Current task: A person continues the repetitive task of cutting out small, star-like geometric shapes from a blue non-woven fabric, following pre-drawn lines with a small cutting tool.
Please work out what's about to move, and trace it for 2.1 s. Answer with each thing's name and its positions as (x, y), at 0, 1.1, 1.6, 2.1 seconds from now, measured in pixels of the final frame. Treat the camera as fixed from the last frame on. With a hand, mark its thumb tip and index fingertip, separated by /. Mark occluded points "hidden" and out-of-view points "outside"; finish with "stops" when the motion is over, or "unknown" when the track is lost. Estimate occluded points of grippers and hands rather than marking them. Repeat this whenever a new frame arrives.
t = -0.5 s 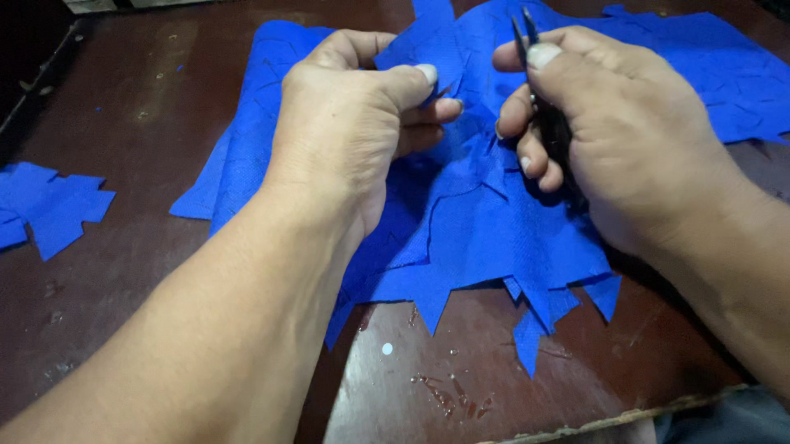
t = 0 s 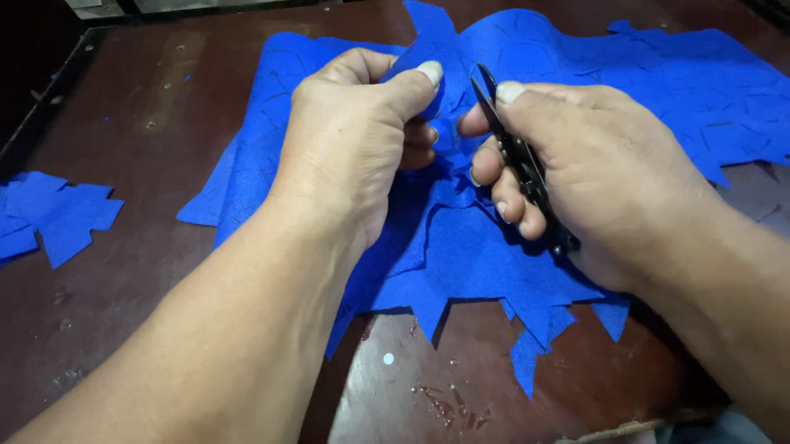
left hand: (440, 66)/(417, 82) (452, 78)/(432, 86) (459, 86)/(442, 92) (465, 90)/(448, 94)
right hand: (498, 85)/(464, 128) (490, 102)/(470, 130) (487, 109)/(472, 135) (490, 105)/(495, 140)

